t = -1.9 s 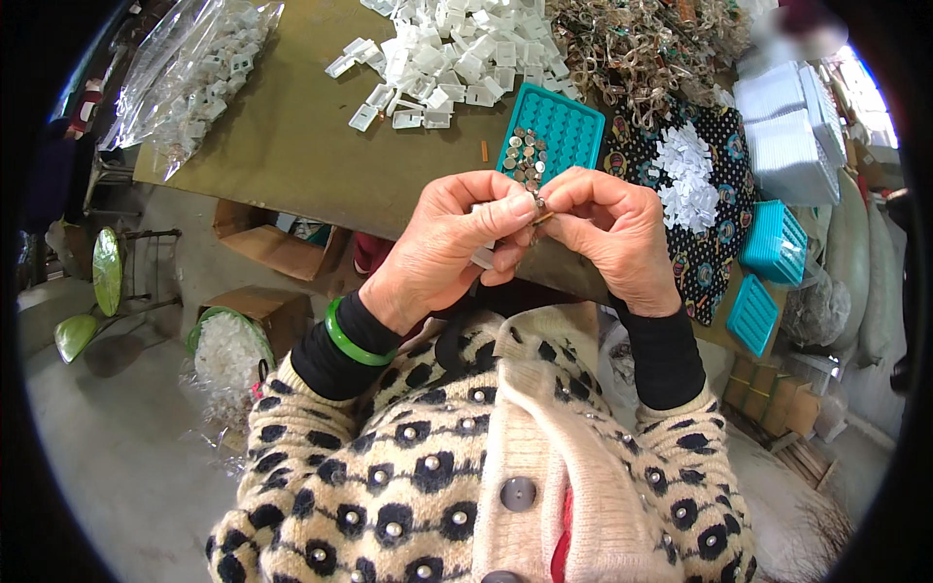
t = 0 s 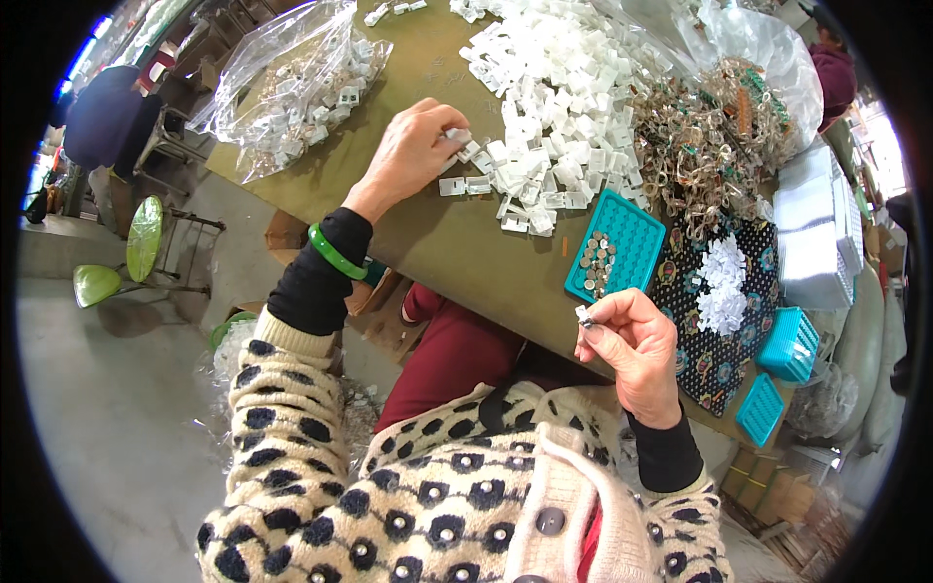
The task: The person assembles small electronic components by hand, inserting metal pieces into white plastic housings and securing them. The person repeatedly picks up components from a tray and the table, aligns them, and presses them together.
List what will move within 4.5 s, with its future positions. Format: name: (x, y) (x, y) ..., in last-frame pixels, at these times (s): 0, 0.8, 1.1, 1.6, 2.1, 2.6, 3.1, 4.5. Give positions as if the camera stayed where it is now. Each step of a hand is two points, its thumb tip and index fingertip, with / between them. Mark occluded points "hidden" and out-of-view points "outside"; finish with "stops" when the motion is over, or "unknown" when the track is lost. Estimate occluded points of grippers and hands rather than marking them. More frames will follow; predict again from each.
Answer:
small circuit board with coiled LED wire: (586, 319) (600, 280) (607, 290) (617, 291) (600, 301) (586, 301) (579, 296) (545, 312)
white hinged plastic housing: (458, 137) (589, 271) (594, 252) (596, 262) (590, 272) (570, 274) (573, 287) (548, 301)
left hand: (457, 134)/(461, 123) (586, 268)/(585, 256) (590, 270)/(587, 228) (581, 283)/(589, 253) (580, 304)/(577, 265) (570, 297)/(564, 280) (570, 296)/(564, 285) (546, 316)/(549, 301)
right hand: (589, 329)/(593, 319) (612, 288)/(613, 282) (617, 294)/(617, 286) (628, 297)/(629, 289) (614, 297)/(608, 297) (597, 308)/(601, 306) (589, 309)/(598, 307) (605, 234)/(610, 235)

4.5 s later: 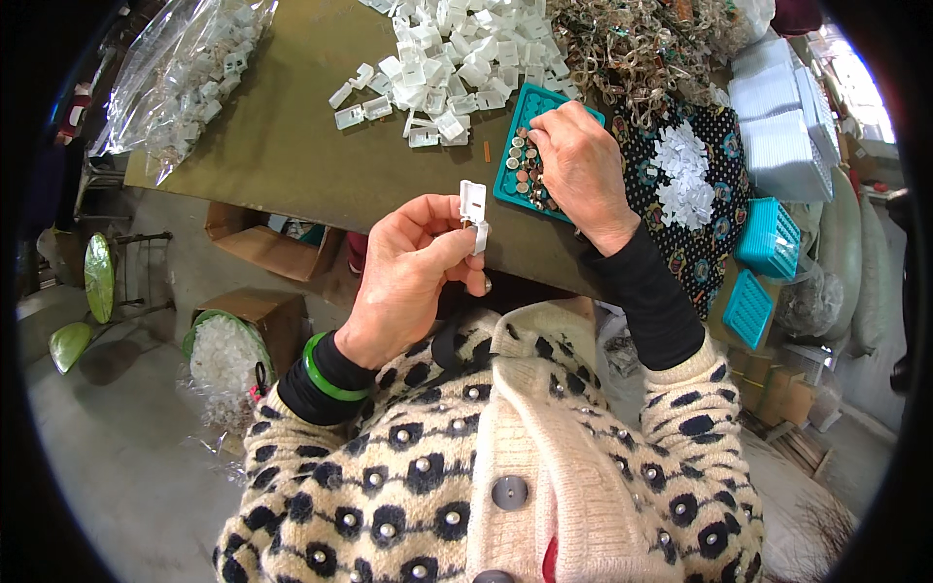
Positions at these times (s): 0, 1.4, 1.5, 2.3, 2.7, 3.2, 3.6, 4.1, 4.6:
small circuit board with coiled LED wire: (474, 229) (486, 190) (489, 194) (523, 217) (507, 281) (508, 242) (503, 247) (509, 221) (535, 232)
white hinged plastic housing: (474, 216) (490, 172) (495, 177) (531, 196) (506, 217) (503, 179) (506, 177) (511, 185) (541, 207)
silver button cell: hidden (546, 150) (529, 169) (528, 213) (518, 204) (506, 194) (506, 195) hidden hidden
silver button cell: hidden hidden hidden hidden hidden (544, 160) (522, 181) (511, 201) hidden
left hand: (475, 233)/(476, 215) (490, 207)/(491, 171) (493, 209)/(493, 176) (525, 233)/(523, 198) (507, 228)/(502, 216) (481, 198)/(497, 173) (484, 198)/(498, 174) (491, 206)/(500, 185) (522, 230)/(527, 205)
right hand: (535, 134)/(540, 134) (551, 152)/(551, 144) (538, 186)/(540, 171) (545, 218)/(547, 208) (569, 161)/(564, 150) (555, 159)/(549, 147) (529, 185)/(535, 172) (519, 206)/(526, 191) (545, 214)/(540, 170)

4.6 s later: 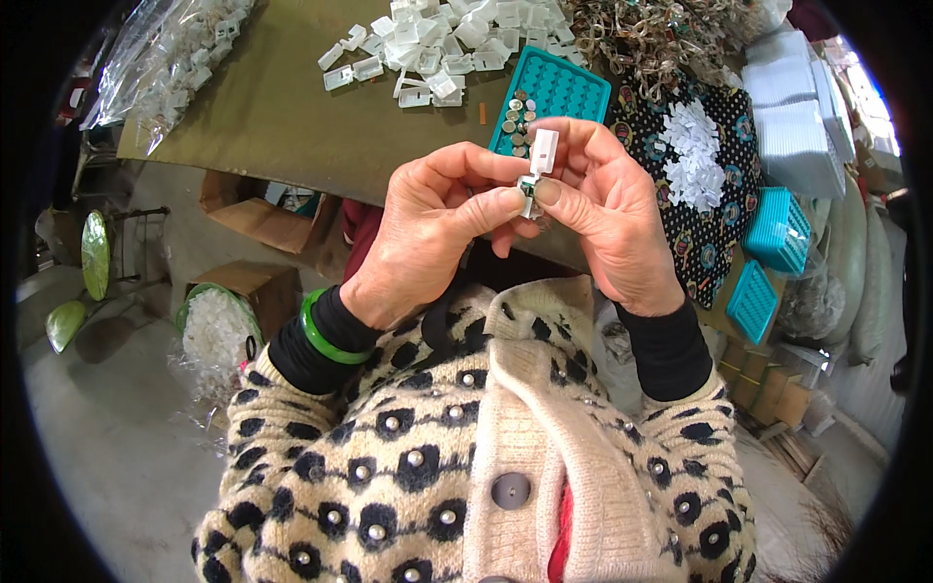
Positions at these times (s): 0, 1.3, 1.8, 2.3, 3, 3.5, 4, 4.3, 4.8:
small circuit board with coiled LED wire: (531, 197) (491, 274) hidden hidden (496, 229) (490, 231) (484, 234) hidden hidden
white hinged plastic housing: (538, 171) (502, 218) (454, 189) (511, 193) (525, 193) (520, 196) (510, 205) (511, 213) (495, 206)
small white plastic tab: hidden hidden (661, 145) (650, 147) (543, 189) (533, 189) hidden hidden hidden
left hand: (517, 194)/(523, 168) (469, 196)/(478, 203) (434, 193)/(441, 165) (488, 183)/(510, 161) (503, 178)/(524, 168) (499, 180)/(522, 170) (496, 189)/(516, 185) (496, 198)/(509, 190) (477, 187)/(493, 184)
right hand: (542, 177)/(539, 132) (480, 221)/(488, 189) (662, 154)/(662, 138) (653, 153)/(653, 150) (558, 189)/(552, 181) (550, 191)/(545, 184) (535, 199)/(530, 192) (533, 219)/(532, 202) (530, 208)/(528, 199)

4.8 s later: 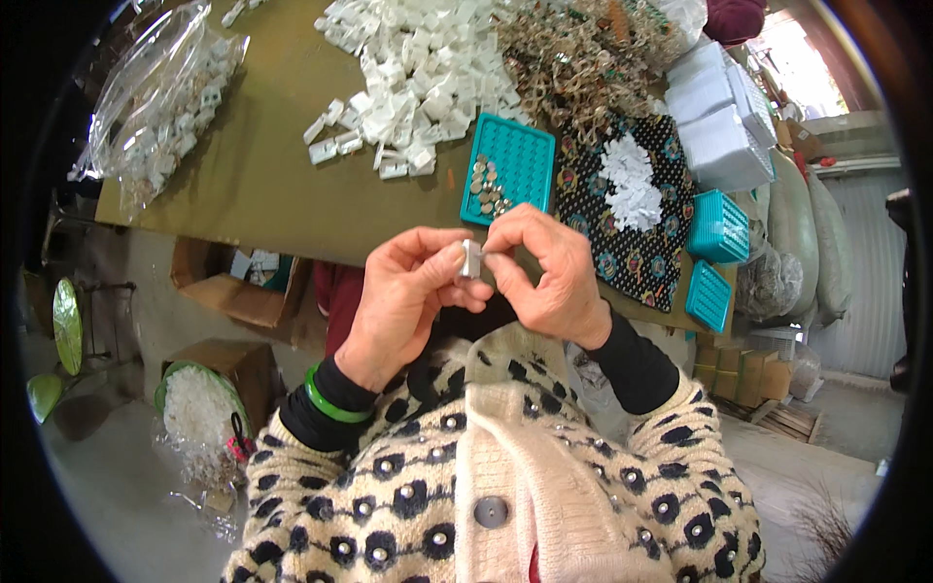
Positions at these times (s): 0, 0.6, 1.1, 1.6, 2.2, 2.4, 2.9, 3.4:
white hinged plastic housing: (469, 259) (460, 268) (461, 251) (451, 246) (445, 243) (424, 232) (383, 195) (412, 219)
small circuit board with coiled LED wire: hidden hidden hidden hidden (554, 18) (529, 55) (448, 175) (469, 195)
left hand: (453, 245)/(465, 241) (449, 254)/(455, 250) (446, 241)/(455, 231) (451, 236)/(458, 226) (442, 229)/(452, 224) (432, 213)/(446, 201) (430, 180)/(432, 150) (453, 203)/(457, 191)
right hand: (499, 257)/(498, 249) (483, 265)/(479, 261) (500, 214)/(502, 209) (514, 31)/(505, 26) (552, 10)/(559, 20) (542, 59)/(546, 69) (488, 219)/(511, 224) (464, 218)/(468, 196)

